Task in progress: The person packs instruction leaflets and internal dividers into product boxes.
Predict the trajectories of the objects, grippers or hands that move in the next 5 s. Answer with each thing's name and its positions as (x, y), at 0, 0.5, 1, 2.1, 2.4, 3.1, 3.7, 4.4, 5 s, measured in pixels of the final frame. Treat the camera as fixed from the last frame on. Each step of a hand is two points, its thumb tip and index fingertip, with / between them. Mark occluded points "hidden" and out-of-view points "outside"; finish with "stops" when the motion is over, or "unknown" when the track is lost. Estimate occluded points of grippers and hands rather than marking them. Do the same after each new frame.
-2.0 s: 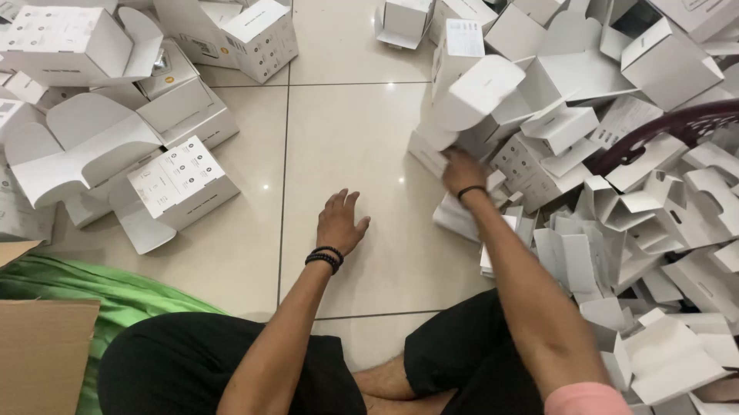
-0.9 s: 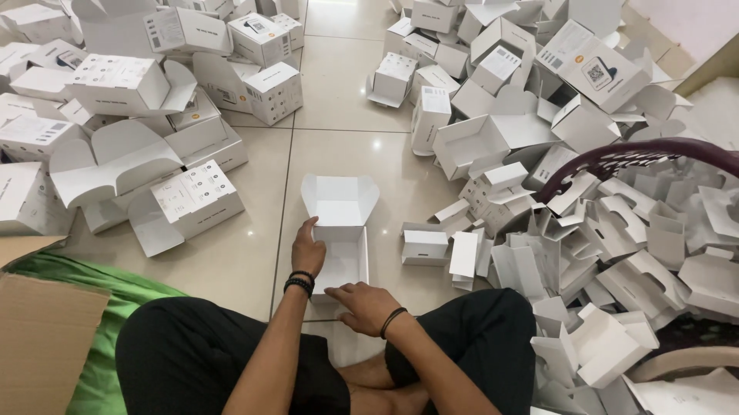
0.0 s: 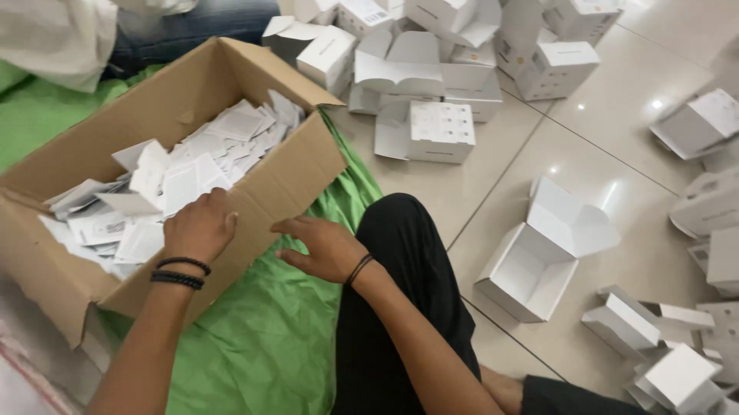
large brown cardboard carton: (173, 190) (196, 215) stops
bunch of instruction leaflets: hidden hidden hidden (291, 202) (319, 177) (307, 178) (343, 165) (347, 166) (342, 170)
left hand: (233, 215)/(217, 200) (238, 215)/(236, 212) (233, 216)/(228, 207) (280, 188)/(287, 170) (247, 179)/(241, 162) (275, 162)/(268, 159) (290, 147)/(309, 154) (287, 196)/(295, 187) (240, 187)/(239, 175)
right hand: (279, 256)/(272, 229) (299, 220)/(293, 200) (302, 221)/(295, 202) (305, 208)/(303, 189) (334, 182)/(328, 172) (324, 183)/(316, 169) (356, 170)/(345, 162) (359, 172)/(357, 159) (354, 175)/(351, 162)

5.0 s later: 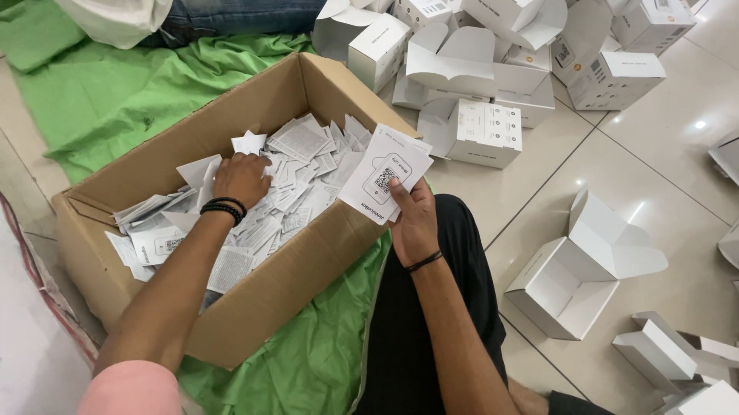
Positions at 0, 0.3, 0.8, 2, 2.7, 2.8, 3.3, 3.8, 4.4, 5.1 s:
white product box: (565, 282) (565, 282) (565, 282) (565, 282) (565, 282) (565, 282) (603, 294) (620, 303) (620, 303) (589, 292)
bunch of instruction leaflets: (386, 175) (386, 174) (393, 174) (574, 213) (648, 295) (636, 295) (643, 314) (646, 324) (646, 324) hidden
small folded white divider: (654, 355) (654, 355) (654, 355) (654, 355) (654, 355) (654, 355) (654, 355) (686, 348) (636, 295) (585, 286)
left hand: (269, 178)/(268, 166) (283, 179)/(275, 167) (272, 163)/(275, 144) (509, 194)/(501, 186) (537, 243)/(530, 216) (528, 250)/(522, 227) (590, 282)/(601, 260) (653, 345)/(668, 325) (630, 293)/(613, 266) (555, 298)/(558, 276)
right hand: (395, 180)/(392, 165) (394, 181)/(392, 167) (398, 185)/(395, 169) (508, 203)/(506, 190) (601, 280)/(599, 278) (590, 282)/(598, 282) (602, 293)/(614, 276) (692, 370)/(698, 355) (661, 313)/(667, 296) (605, 282)/(607, 267)

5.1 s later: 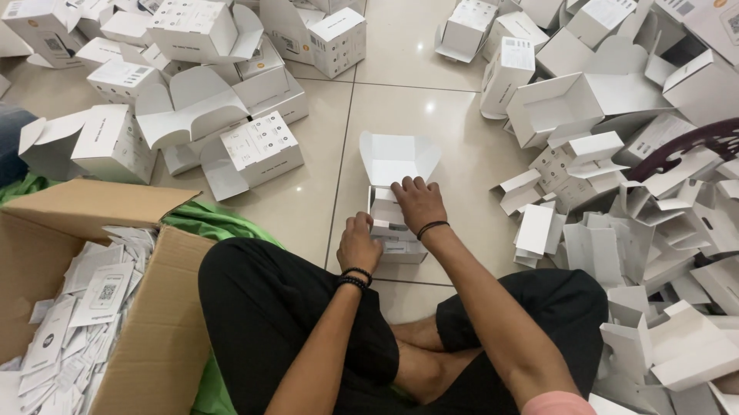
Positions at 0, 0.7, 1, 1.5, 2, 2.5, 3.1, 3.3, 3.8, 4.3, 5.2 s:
small folded white divider: (393, 216) (412, 224) (412, 224) (412, 224) (412, 224) hidden hidden hidden hidden hidden hidden
white cardboard insert with round hole: hidden hidden outside outside (645, 309) (422, 229) (397, 216) (397, 217) (395, 218) (392, 215) (392, 223)
left hand: (379, 243)/(369, 224) (587, 314)/(595, 290) outside/(729, 392) (722, 401)/(731, 371) (555, 282)/(574, 216) (399, 213)/(393, 183) (394, 209)/(384, 172) (395, 222)/(384, 183) (385, 232)/(377, 194) (377, 227)/(377, 190) (328, 151)/(357, 156)
right hand: (404, 201)/(398, 189) (627, 330)/(645, 310) outside outside (632, 249)/(607, 286) (480, 185)/(443, 192) (425, 205)/(426, 193) (420, 202)/(429, 188) (414, 218)/(422, 186) (408, 251)/(413, 203) (469, 161)/(428, 164)

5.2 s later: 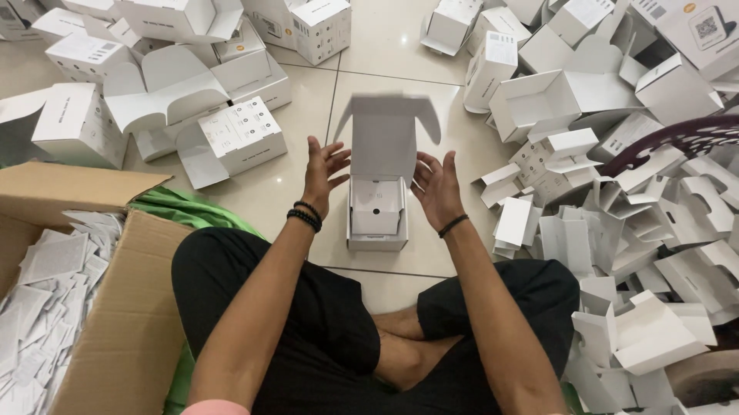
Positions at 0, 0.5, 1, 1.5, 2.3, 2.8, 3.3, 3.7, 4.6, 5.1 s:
white product box: (378, 207) (379, 211) (379, 210) (385, 188) (390, 211) (387, 215) (377, 179) (375, 168) hidden hidden
left hand: (311, 139)/(342, 145) (319, 158)/(345, 168) (368, 189)/(360, 178) (369, 189)/(358, 174) (372, 187)/(358, 180) (375, 208)/(352, 195) (351, 203)/(340, 189) (329, 219)/(323, 170) (334, 213)/(331, 176) (484, 204)/(473, 187)
right hand: (453, 152)/(414, 155) (448, 178)/(415, 173) (404, 201)/(411, 181) (411, 205)/(417, 185) (427, 190)/(427, 178) (399, 212)/(419, 192) (396, 211)/(396, 179) (380, 218)/(358, 212) (398, 200)/(388, 182) (516, 199)/(519, 188)

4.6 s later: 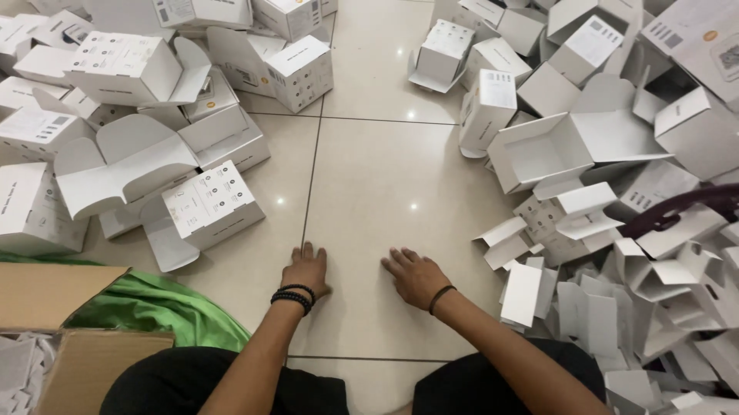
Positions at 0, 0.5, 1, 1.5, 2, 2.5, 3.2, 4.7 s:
white product box: (539, 152) (539, 152) (539, 152) (501, 178) (388, 248) (380, 299) (385, 286) (385, 286)
left hand: (325, 294)/(321, 249) (499, 287)/(485, 263) (535, 225)/(538, 213) (509, 232)/(512, 225) (436, 300)/(432, 295) (375, 394)/(380, 359) outside outside
right hand: (398, 281)/(386, 257) (540, 292)/(543, 277) (518, 286)/(536, 262) (498, 290)/(513, 265) (491, 305)/(508, 268) (406, 323)/(413, 293) outside outside

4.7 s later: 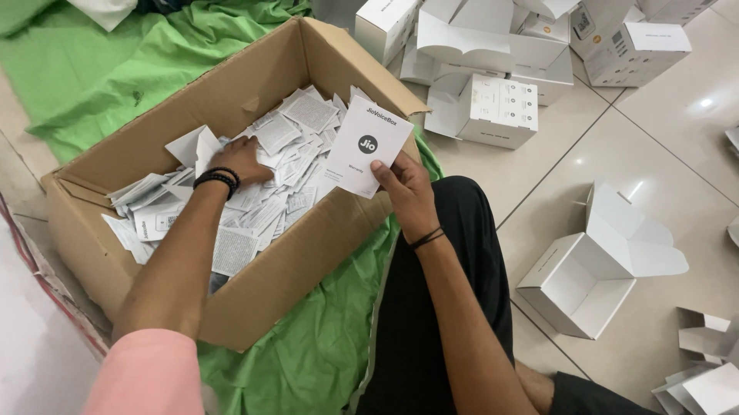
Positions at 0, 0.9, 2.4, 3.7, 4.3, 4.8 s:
bunch of instruction leaflets: (368, 145) (357, 177) (650, 294) (686, 339) (686, 339) hidden
small folded white divider: hidden hidden outside outside (600, 282) (567, 281)
left hand: (267, 179)/(253, 136) (309, 159)/(327, 150) (625, 295)/(623, 282) (644, 306)/(647, 292) (612, 271)/(623, 260) (667, 325)/(697, 312)
right hand: (376, 162)/(367, 155) (370, 179)/(362, 169) (580, 273)/(601, 268) outside (580, 319)/(603, 291) (680, 385)/(695, 369)

